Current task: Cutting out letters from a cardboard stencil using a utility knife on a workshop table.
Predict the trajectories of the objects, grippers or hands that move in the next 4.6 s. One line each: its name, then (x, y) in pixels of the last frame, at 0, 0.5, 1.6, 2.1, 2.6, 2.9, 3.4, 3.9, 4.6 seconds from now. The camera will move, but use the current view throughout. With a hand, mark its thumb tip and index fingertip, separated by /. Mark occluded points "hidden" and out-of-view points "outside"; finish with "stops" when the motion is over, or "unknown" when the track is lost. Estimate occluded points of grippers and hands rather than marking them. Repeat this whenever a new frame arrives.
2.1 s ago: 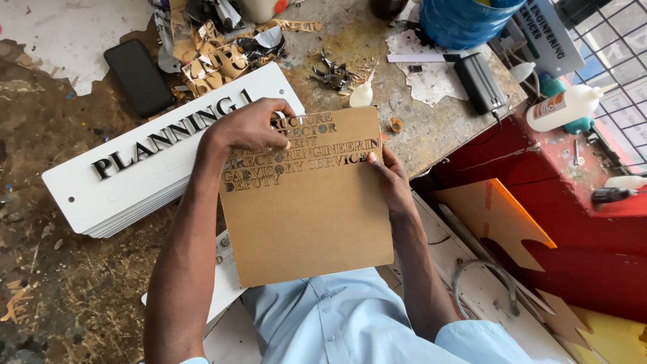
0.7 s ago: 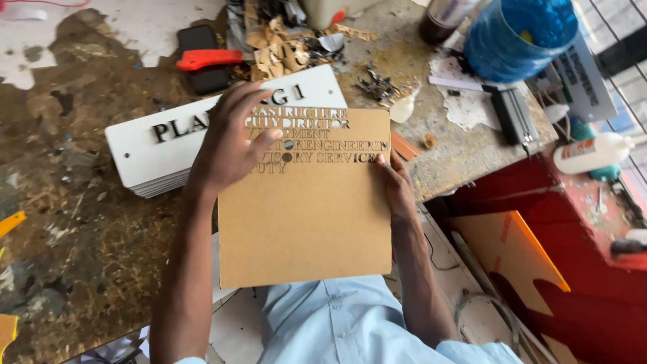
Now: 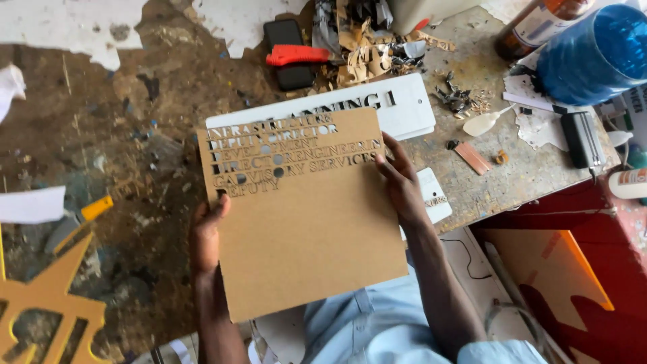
brown cardboard letter stencil sheet: (303, 210) (264, 190) hidden hidden (236, 200) (216, 246) (201, 262) (192, 251) (269, 257)
red utility knife: (298, 55) (298, 55) hidden (339, 12) (402, 204) (406, 221) (372, 235) (370, 218) (369, 190)
white sign plate with small loose letters: (430, 199) (430, 199) (430, 199) (430, 199) (430, 199) (430, 199) (386, 228) (375, 209) (374, 177)
left hand: (230, 193)/(228, 196) (181, 196)/(172, 186) unknown
right hand: (379, 155)/(378, 132) (345, 128)/(333, 124) (312, 47)/(298, 34) (336, 34)/outside (401, 208)/(412, 176) (399, 226)/(392, 221) (379, 253)/(358, 249) (364, 235)/(356, 231) (360, 218)/(356, 215)

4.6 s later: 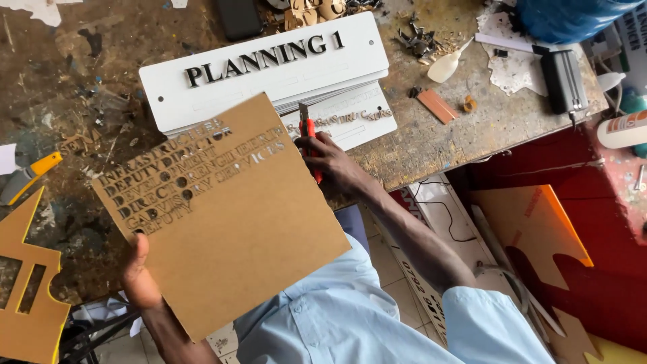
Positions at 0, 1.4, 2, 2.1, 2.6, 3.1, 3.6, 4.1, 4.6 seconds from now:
brown cardboard letter stencil sheet: (224, 214) (282, 249) (281, 243) (284, 244) (282, 244) (276, 248) stops
red utility knife: (310, 142) (296, 210) (281, 215) (275, 220) (272, 227) (265, 209) (269, 201) stops
white sign plate with small loose letters: (313, 127) (286, 139) stops
left hand: (141, 239)/(137, 230) (235, 244)/(229, 270) (204, 219)/(178, 201) (209, 223)/(192, 203) (212, 223)/(197, 203) (213, 228)/(201, 208) (217, 225)/(201, 206) (217, 221)/(202, 203) (212, 222)/(200, 202)
right hand: (303, 171)/(299, 168) (312, 229)/(281, 217) (283, 219)/(279, 216) (277, 225)/(280, 217) (262, 218)/(251, 193) (227, 219)/(236, 217) (235, 216)/(230, 208) stops

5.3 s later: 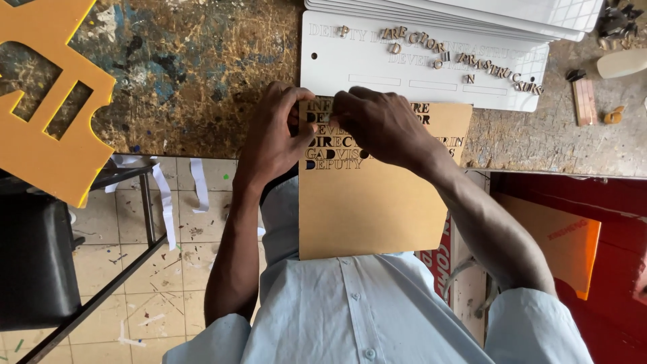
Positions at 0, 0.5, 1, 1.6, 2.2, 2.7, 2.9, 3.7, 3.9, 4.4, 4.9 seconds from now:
brown cardboard letter stencil sheet: (378, 181) (380, 180) (391, 182) (402, 191) (383, 172) (386, 168) (386, 167) (384, 169) stops
red utility knife: (382, 126) (376, 126) (384, 118) (391, 139) (382, 130) (389, 136) (392, 130) (392, 140) (393, 143) (381, 154) (364, 172)
left hand: (310, 123)/(312, 97) (314, 129)/(311, 99) (325, 122)/(314, 90) (331, 128)/(333, 127) (309, 113)/(307, 95) (307, 128)/(312, 90) (312, 124)/(311, 83) (306, 123)/(312, 87) (309, 122)/(313, 89) (314, 117)/(314, 93) (315, 117)/(316, 95)
right hand: (343, 119)/(339, 117) (339, 126)/(335, 122) (360, 123)/(357, 111) (418, 124)/(395, 101) (347, 140)/(342, 121) (354, 145)/(348, 126) (353, 137)/(345, 122) (350, 144)/(341, 134) (350, 146)/(339, 135) (338, 140)/(348, 123) (327, 145)/(341, 133)

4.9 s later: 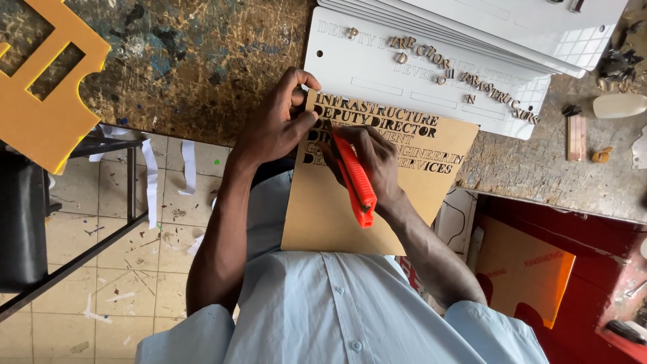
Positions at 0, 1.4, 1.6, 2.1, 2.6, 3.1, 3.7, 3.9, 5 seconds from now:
red utility knife: (354, 176) (346, 180) (349, 182) (374, 169) (348, 180) (352, 182) (385, 178) (424, 174) (394, 168)
left hand: (312, 114)/(316, 92) (312, 117)/(318, 89) (315, 119)/(317, 89) (317, 124)/(317, 95) (313, 117)/(319, 91) (316, 114)/(322, 88) (320, 116)/(323, 86) (331, 112)/(329, 87) (329, 128)/(337, 95)
right hand: (321, 144)/(336, 134) (319, 143)/(334, 140) (320, 144)/(337, 141) (337, 143)/(355, 127) (321, 146)/(339, 142) (322, 146)/(342, 143) (344, 144)/(371, 132) (392, 143)/(397, 130) (343, 141)/(352, 125)

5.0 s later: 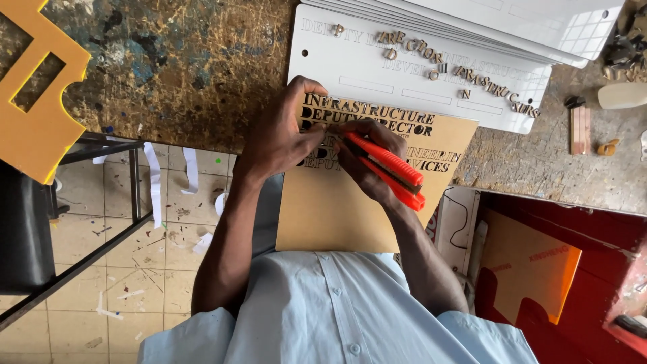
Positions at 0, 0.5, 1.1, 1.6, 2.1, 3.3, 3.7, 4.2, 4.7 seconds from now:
red utility knife: (382, 169) (370, 178) (374, 182) (365, 188) (350, 195) (343, 190) (360, 189) (385, 185) (384, 183)
left hand: (316, 129)/(323, 94) (314, 131)/(323, 96) (313, 132)/(323, 96) (322, 131)/(325, 95) (320, 135)/(325, 97) (307, 124)/(327, 95) (312, 118)/(329, 90) (313, 106)/(330, 86) (334, 114)/(331, 90)
right hand: (330, 143)/(338, 127) (326, 145)/(335, 133) (332, 144)/(343, 135) (332, 143)/(341, 137) (325, 142)/(334, 141) (320, 146)/(325, 143) (329, 144)/(340, 139) (353, 146)/(371, 135) (347, 147)/(355, 138)

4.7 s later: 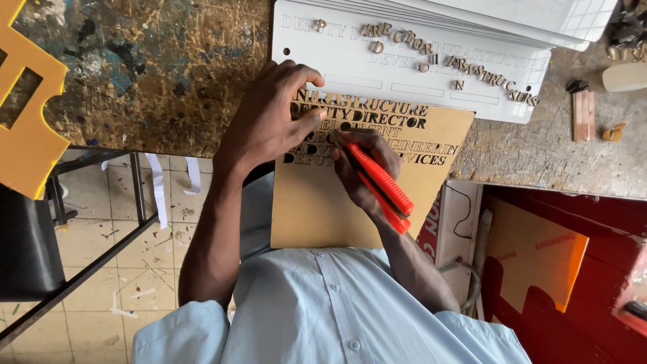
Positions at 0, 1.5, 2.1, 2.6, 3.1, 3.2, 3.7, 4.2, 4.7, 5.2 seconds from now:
red utility knife: (376, 184) (357, 184) (391, 175) (376, 160) (355, 135) (358, 132) (380, 146) stops
left hand: (323, 114)/(317, 90) (321, 122)/(323, 92) (331, 128)/(332, 113) (312, 137)/(309, 144) (334, 113)/(332, 93) (330, 98)/(326, 75) (325, 114)/(331, 84) (324, 115)/(332, 84) (322, 117)/(332, 88) (317, 121)/(330, 95)
right hand: (337, 149)/(344, 139) (326, 142)/(332, 139) (341, 152)/(352, 140) (429, 143)/(410, 136) (350, 135)/(352, 140) (347, 129)/(346, 130) (333, 126)/(344, 127) stops

